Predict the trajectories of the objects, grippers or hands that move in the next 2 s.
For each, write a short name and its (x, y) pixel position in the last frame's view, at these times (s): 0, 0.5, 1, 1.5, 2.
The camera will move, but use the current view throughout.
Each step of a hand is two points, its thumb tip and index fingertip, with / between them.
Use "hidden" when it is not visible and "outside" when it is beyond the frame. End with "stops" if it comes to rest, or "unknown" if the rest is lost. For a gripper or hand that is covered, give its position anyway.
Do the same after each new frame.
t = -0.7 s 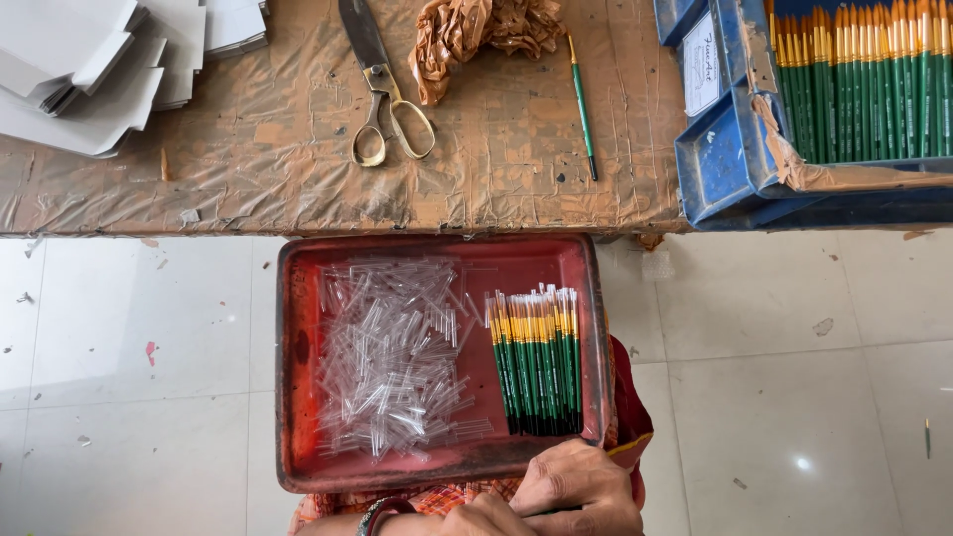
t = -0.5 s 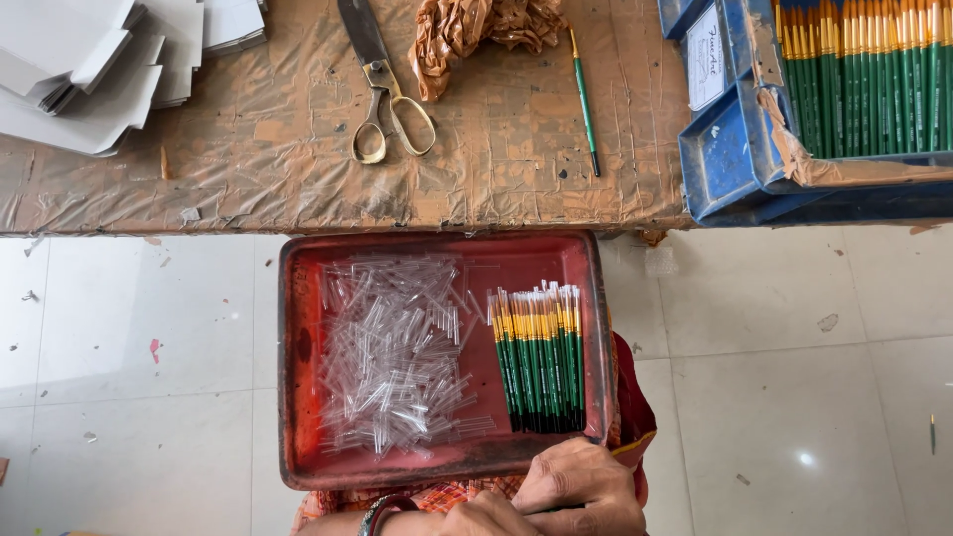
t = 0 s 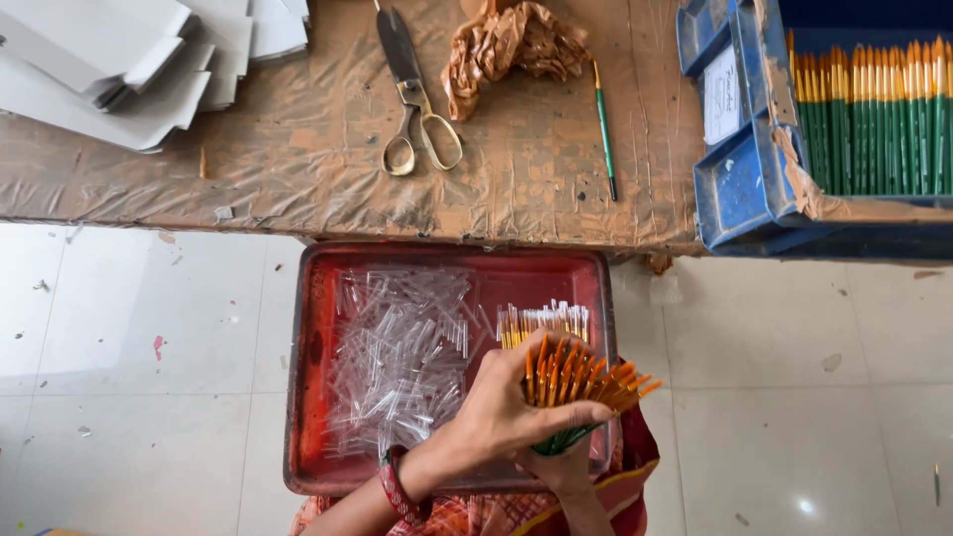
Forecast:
bunch of green paintbrushes with orange bristles: (578, 396) (567, 365) (601, 359) (563, 364) (609, 365)
left hand: (603, 414)/(588, 355) (570, 348)/(566, 338) (554, 350)/(544, 321) outside (480, 314)/(478, 324)
right hand: (519, 478)/(535, 453) (513, 404)/(527, 384) (541, 399)/(552, 379) (524, 392)/(518, 374) (561, 385)/(554, 376)

